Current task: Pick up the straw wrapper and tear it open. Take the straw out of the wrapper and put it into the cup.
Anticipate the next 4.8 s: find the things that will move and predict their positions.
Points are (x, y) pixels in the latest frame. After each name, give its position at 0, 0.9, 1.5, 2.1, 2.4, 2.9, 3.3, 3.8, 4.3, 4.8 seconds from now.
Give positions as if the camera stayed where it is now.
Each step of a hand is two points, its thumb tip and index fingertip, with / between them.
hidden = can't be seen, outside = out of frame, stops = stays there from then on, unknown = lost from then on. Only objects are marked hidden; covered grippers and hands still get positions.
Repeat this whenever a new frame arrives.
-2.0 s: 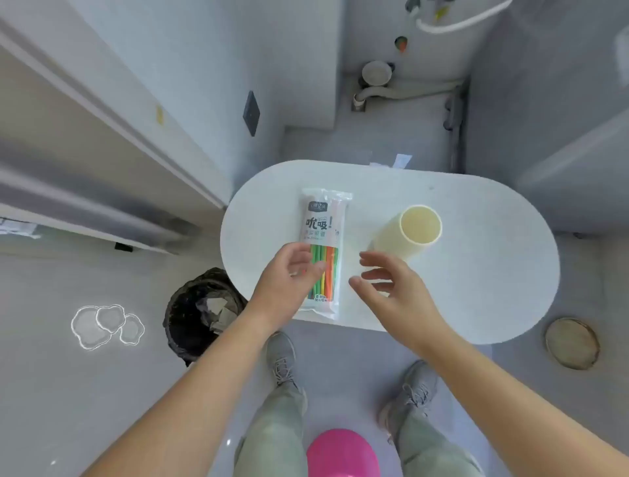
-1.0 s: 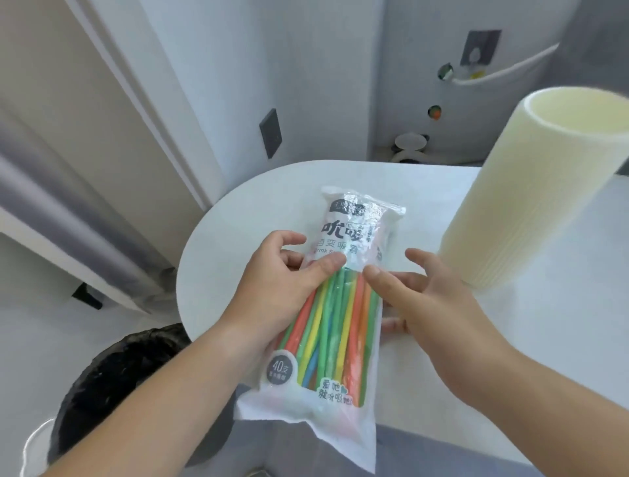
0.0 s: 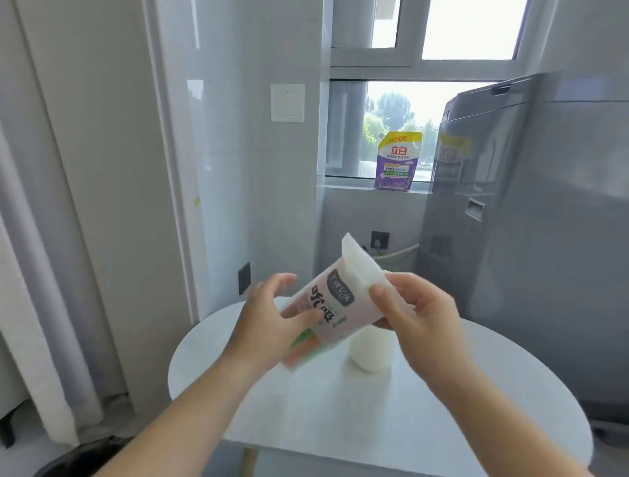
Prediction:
plastic straw packet: (329, 305) (320, 345) (318, 354) (322, 355) (326, 344) (320, 337) (328, 337) (311, 322) (297, 284) (285, 304)
left hand: (319, 313)/(299, 278) (329, 320)/(318, 338) (333, 323)/(319, 341) (326, 328)/(329, 334) (319, 330)/(321, 337) (326, 333)/(311, 330) (312, 342)/(301, 353) (303, 314)/(331, 351) (347, 318)/(344, 299) (327, 310)/(330, 304)
right hand: (374, 288)/(368, 287) (335, 333)/(331, 341) (333, 342)/(323, 347) (331, 336)/(325, 353) (350, 327)/(345, 341) (338, 333)/(346, 345) (362, 332)/(354, 321) (378, 333)/(363, 307) (399, 347)/(362, 341) (393, 333)/(372, 336)

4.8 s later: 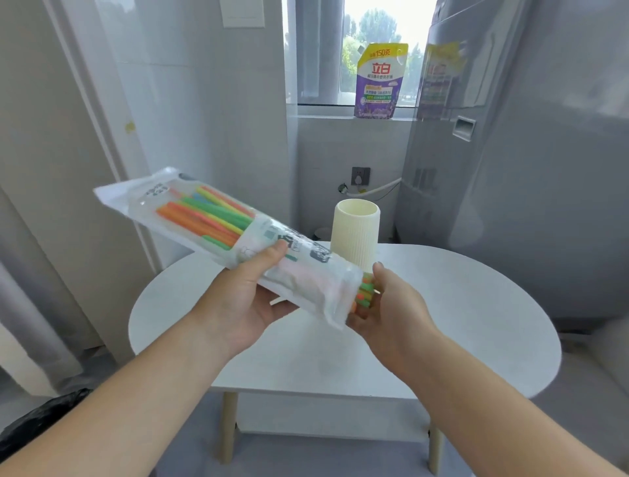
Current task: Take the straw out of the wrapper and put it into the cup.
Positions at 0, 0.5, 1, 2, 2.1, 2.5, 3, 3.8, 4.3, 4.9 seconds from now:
plastic straw packet: (241, 241) (217, 252) (207, 256) (189, 261) (190, 261) (195, 264) (181, 263) (161, 270) (159, 271) (211, 265)
bunch of red, green, yellow and blue straws: hidden hidden (258, 256) (311, 249) (317, 250) (321, 253) (339, 232) (392, 210) (444, 188) (478, 145)
left hand: (290, 245)/(295, 237) (268, 242)/(273, 236) (259, 240)/(264, 235) (241, 239)/(244, 236) (243, 240)/(246, 236) (250, 244)/(251, 242) (226, 240)/(234, 236) (209, 242)/(217, 242) (208, 246)/(214, 244) (261, 248)/(262, 243)
right hand: (368, 266)/(346, 271) (342, 270)/(344, 273) (349, 263)/(349, 264) (376, 240)/(373, 246) (379, 236)/(376, 244) (353, 237)/(346, 245) (372, 212)/(364, 220) (425, 186)/(418, 195) (476, 165)/(472, 176) (490, 111)/(491, 123)

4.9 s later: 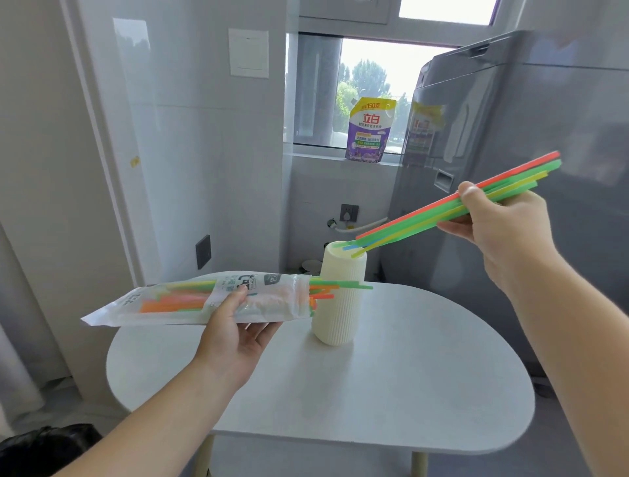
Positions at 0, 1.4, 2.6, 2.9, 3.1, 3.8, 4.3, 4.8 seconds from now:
plastic straw packet: (203, 301) (202, 296) (200, 299) (191, 298) (192, 298) (191, 298) (185, 299) (175, 305)
bunch of red, green, yellow and blue straws: (454, 207) (346, 278) stops
bunch of green and orange straws: hidden hidden (268, 293) (283, 293) (298, 290) (312, 286) (339, 272) (413, 238)
left hand: (253, 286)/(254, 281) (249, 283)/(250, 275) (249, 285)/(252, 277) (242, 284)/(245, 275) (242, 282)/(245, 272) (241, 283)/(245, 276) (234, 283)/(236, 273) (224, 286)/(226, 281)
right hand: (464, 180)/(465, 189) (373, 247)/(371, 267) (342, 301)/(343, 299) (361, 301)/(361, 299) (373, 284)/(362, 285) (355, 273)/(344, 275) (378, 250)/(361, 258) (445, 213)/(428, 227)

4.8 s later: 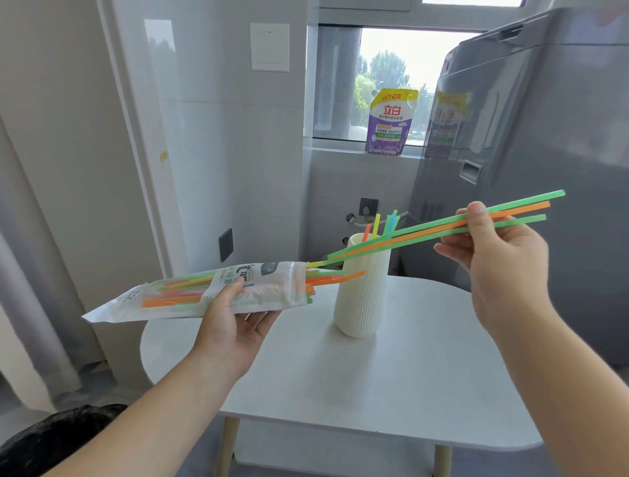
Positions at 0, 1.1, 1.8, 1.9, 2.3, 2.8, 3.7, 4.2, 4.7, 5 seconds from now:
plastic straw packet: (204, 293) (221, 288) (232, 286) (230, 287) (214, 286) (217, 289) (211, 291) (211, 290) (222, 292) (225, 290)
bunch of green and orange straws: (442, 227) (372, 261) hidden hidden hidden hidden hidden hidden hidden hidden
bunch of orange, red and green straws: hidden hidden (280, 287) (281, 287) (314, 286) (328, 289) (427, 250) (476, 220) (435, 205) (399, 210)
left hand: (250, 275)/(252, 271) (266, 278)/(266, 269) (276, 275)/(280, 267) (276, 275)/(281, 267) (262, 273)/(263, 264) (267, 278)/(267, 267) (258, 277)/(259, 269) (258, 276)/(258, 268) (269, 282)/(268, 273) (271, 283)/(272, 274)
right hand: (477, 201)/(458, 216) (379, 207)/(389, 206) (352, 289)/(353, 289) (354, 292)/(355, 292) (386, 282)/(383, 281) (366, 278)/(354, 279) (441, 236)/(427, 238) (487, 202)/(469, 207) (431, 188)/(425, 199) (390, 191)/(395, 209)

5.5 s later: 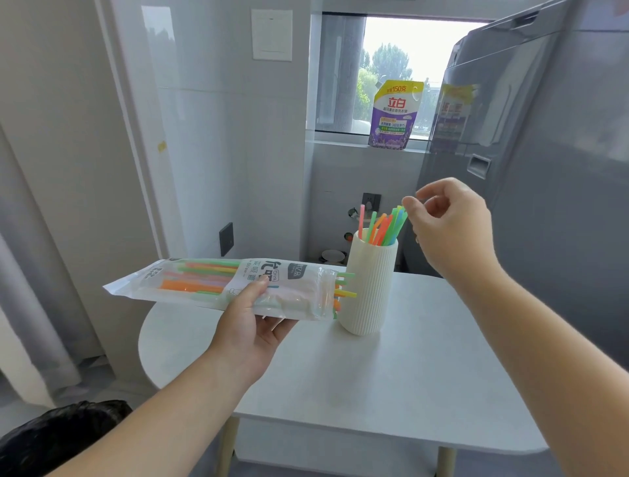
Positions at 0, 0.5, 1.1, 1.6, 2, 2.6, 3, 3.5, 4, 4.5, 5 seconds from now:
plastic straw packet: (228, 286) (239, 285) (235, 280) (233, 281) (231, 281) (225, 280) (214, 279) (209, 280) (220, 286) (221, 284) (202, 284)
bunch of pink, red, green and yellow straws: hidden hidden hidden (282, 275) (284, 277) (294, 278) (306, 278) (314, 274) (334, 277) (333, 276) (367, 264)
left hand: (273, 279)/(274, 269) (285, 278)/(288, 268) (284, 275)/(285, 261) (282, 274)/(282, 261) (282, 274)/(280, 261) (276, 273)/(276, 260) (267, 271)/(266, 259) (261, 267)/(262, 256) (269, 273)/(270, 262) (271, 269)/(270, 262) (252, 269)/(249, 260)
right hand: (410, 196)/(415, 200) (361, 280)/(356, 286) (363, 288)/(355, 287) (369, 291)/(372, 292) (360, 294)/(360, 296) (367, 296)/(366, 295) (387, 280)/(382, 282) (365, 290)/(353, 298) (377, 262)/(367, 263) (370, 263)/(361, 262) (406, 247)/(390, 250)

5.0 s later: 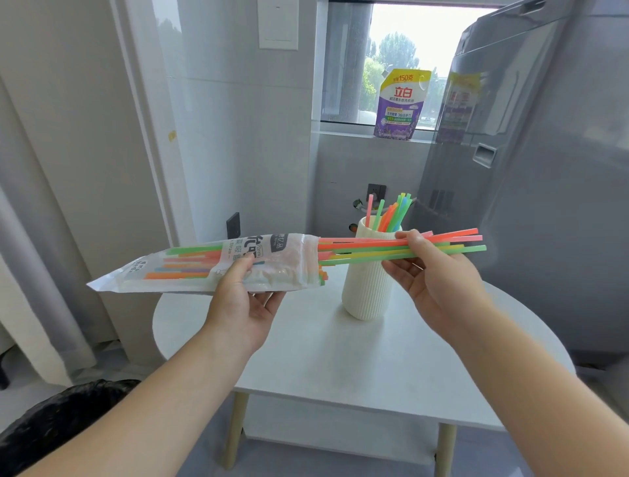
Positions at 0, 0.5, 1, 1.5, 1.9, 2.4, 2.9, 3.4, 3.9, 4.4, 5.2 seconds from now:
plastic straw packet: (213, 267) (204, 272) (236, 270) (256, 269) (248, 269) (245, 269) (246, 268) (253, 269) (251, 267) (256, 257) (237, 265)
bunch of pink, red, green and yellow straws: (371, 249) (442, 222) (509, 184) (509, 157) (476, 148) (458, 151) (431, 159) (381, 239) hidden hidden hidden
left hand: (261, 253)/(258, 245) (251, 257)/(247, 252) (280, 261)/(277, 254) (299, 261)/(295, 253) (290, 259)/(286, 252) (288, 261)/(285, 254) (288, 260)/(286, 253) (294, 260)/(292, 254) (291, 257)/(290, 250) (300, 257)/(298, 246) (283, 258)/(279, 249)
right hand: (410, 232)/(395, 235) (476, 201)/(463, 208) (538, 150)/(517, 162) (524, 122)/(514, 134) (490, 106)/(490, 116) (470, 110)/(473, 120) (433, 124)/(437, 132) (384, 168)/(410, 167) (417, 182)/(414, 211) (367, 275)/(361, 282) (388, 269)/(384, 267)

